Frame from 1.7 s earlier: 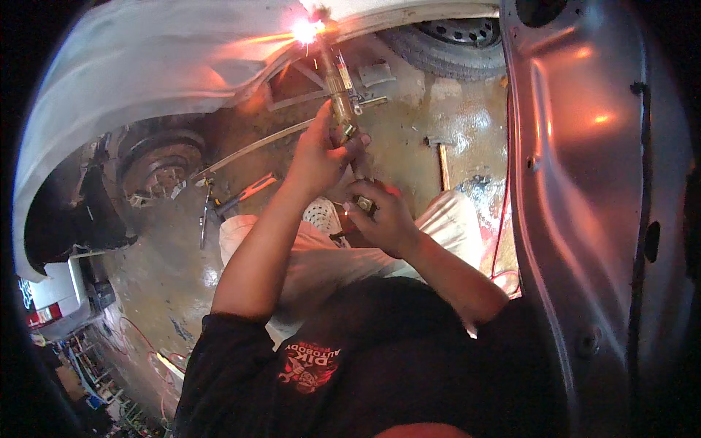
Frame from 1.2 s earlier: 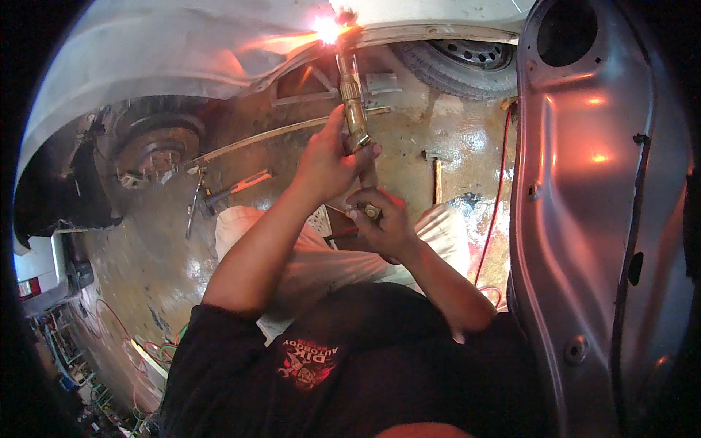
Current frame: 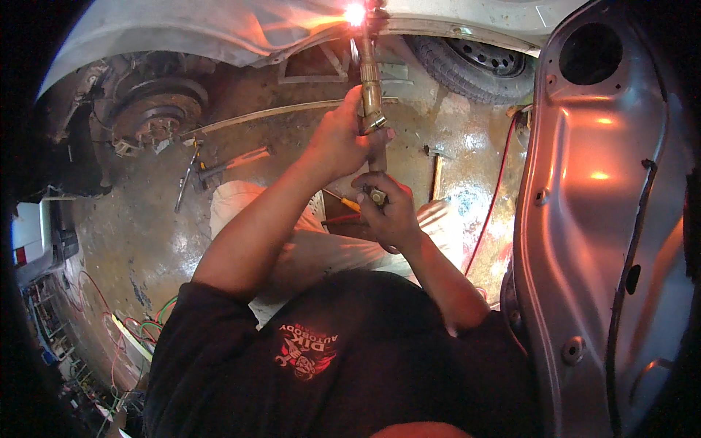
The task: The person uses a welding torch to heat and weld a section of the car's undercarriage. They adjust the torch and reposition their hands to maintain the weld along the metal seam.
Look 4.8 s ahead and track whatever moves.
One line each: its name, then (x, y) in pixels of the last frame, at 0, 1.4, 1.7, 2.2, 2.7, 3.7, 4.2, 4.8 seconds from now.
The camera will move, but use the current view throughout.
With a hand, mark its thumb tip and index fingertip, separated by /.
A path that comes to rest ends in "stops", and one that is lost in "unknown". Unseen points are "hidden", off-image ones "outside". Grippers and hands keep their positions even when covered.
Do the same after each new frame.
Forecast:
small gold lighter: (376, 126) (374, 120) stops
left hand: (388, 134)/(373, 98) (385, 130)/(370, 90) stops

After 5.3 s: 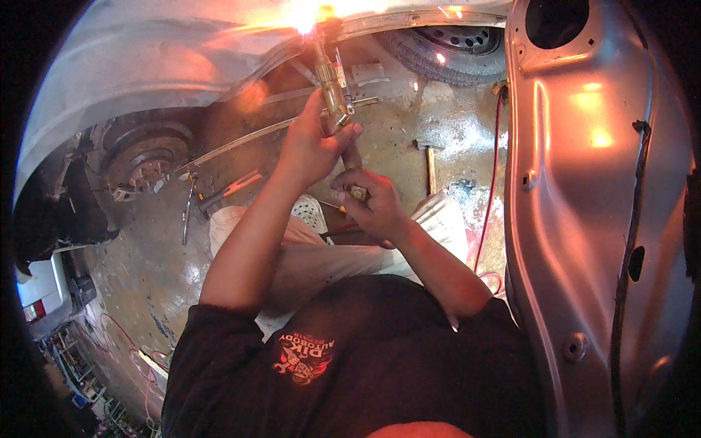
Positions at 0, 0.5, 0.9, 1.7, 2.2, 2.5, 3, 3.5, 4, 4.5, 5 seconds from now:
brass gas welding torch: (340, 115) (339, 111) (338, 112) (337, 109) (336, 106) (335, 107) (336, 108) (334, 104) stops
small gold lighter: (342, 122) (340, 116) (341, 119) (340, 115) (336, 111) (336, 112) (339, 113) (335, 109) stops
left hand: (357, 129)/(336, 92) (356, 126)/(332, 88) (355, 129)/(333, 92) (354, 123)/(333, 89) (351, 119)/(330, 84) (351, 123)/(333, 91) (352, 122)/(335, 94) (351, 116)/(333, 89) stops
right hand: (345, 197)/(340, 184) (339, 191)/(336, 182) (340, 192)/(336, 182) (340, 189)/(336, 181) (337, 185)/(333, 177) (336, 186)/(333, 179) (337, 187)/(332, 179) (338, 183)/(332, 175) stops

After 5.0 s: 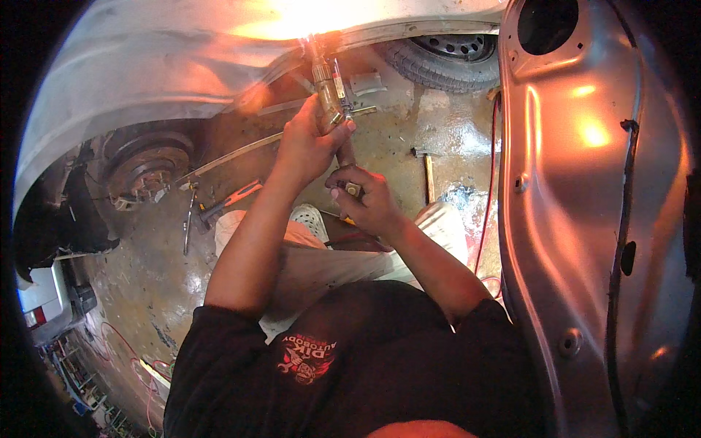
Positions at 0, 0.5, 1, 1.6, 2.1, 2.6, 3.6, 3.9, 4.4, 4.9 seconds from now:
brass gas welding torch: (335, 113) (333, 111) (332, 110) (332, 108) (332, 109) (331, 109) (330, 101) (330, 93) (325, 78) (326, 72)
small gold lighter: (335, 118) (333, 116) (332, 114) (332, 112) (333, 113) (331, 113) (324, 107) (323, 99) (305, 89) (308, 71)
left hand: (350, 128)/(333, 97) (349, 124)/(331, 98) (348, 120)/(333, 102) (348, 117)/(331, 109) (348, 120)/(332, 108) (346, 119)/(332, 107) (343, 109)/(330, 106) (346, 105)/(339, 97) (337, 83)/(337, 86) (340, 70)/(341, 75)
right hand: (335, 192)/(333, 185) (338, 188)/(332, 180) (337, 186)/(330, 178) (331, 184)/(328, 174) (331, 185)/(329, 177) (333, 182)/(327, 177) (330, 174)/(325, 169) (331, 172)/(327, 164) (326, 169)/(325, 160) (326, 160)/(324, 153)

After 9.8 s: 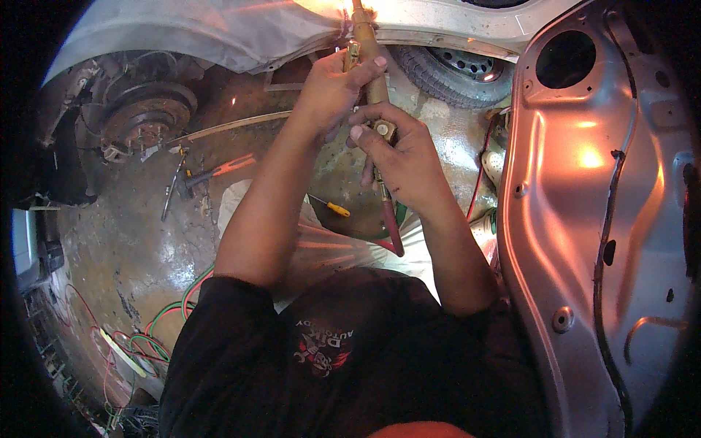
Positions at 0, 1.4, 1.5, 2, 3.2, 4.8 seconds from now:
brass gas welding torch: (371, 61) (373, 64) (371, 64) (372, 69) (387, 102) (424, 160)
small gold lighter: (352, 54) (353, 55) (352, 55) (354, 60) (373, 102) hidden
left hand: (383, 63)/(377, 66) (385, 63)/(376, 68) (382, 65)/(374, 68) (385, 70)/(377, 73) (394, 117)/(384, 121) unknown
right hand: (355, 132)/(353, 126) (359, 136)/(354, 128) (358, 137)/(353, 129) (358, 142)/(355, 136) (368, 180)/(369, 169) (418, 167)/(415, 162)

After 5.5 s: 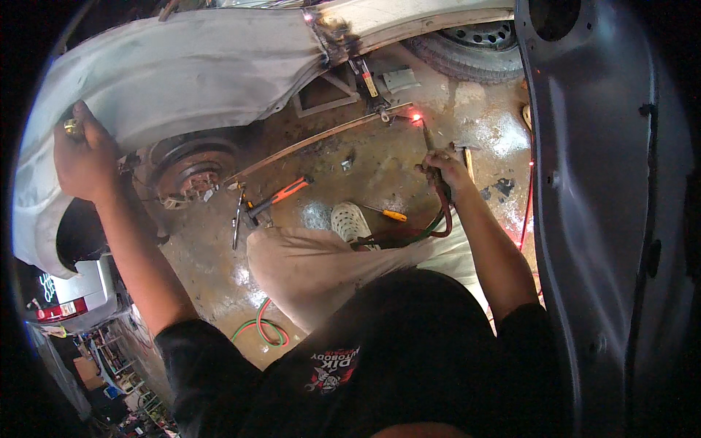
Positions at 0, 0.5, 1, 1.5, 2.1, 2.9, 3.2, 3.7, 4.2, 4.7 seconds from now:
brass gas welding torch: (432, 151) (429, 147) (428, 146) (435, 145) (437, 157) (426, 154) (435, 141) (439, 147) (394, 146) (382, 130)
small gold lighter: (73, 128) (86, 134) (100, 122) (105, 125) (101, 132) (401, 171) (400, 177) (369, 158) (381, 163) (371, 140)
left hand: (83, 105)/(77, 113) (88, 105)/(83, 118) (99, 96)/(94, 111) (104, 96)/(98, 109) (104, 98)/(94, 111) (417, 177)/(407, 174) (414, 183)/(404, 180) (388, 161)/(382, 162) (408, 164)/(413, 161) (396, 137)/(398, 137)
right hand: (427, 159)/(427, 158) (425, 152)/(424, 153) (423, 152)/(422, 150) (429, 149)/(430, 150) (428, 224)/(430, 213) (420, 212)/(422, 201) (426, 156)/(428, 153) (427, 180)/(430, 175) (404, 230)/(401, 225) (391, 204)/(385, 202)

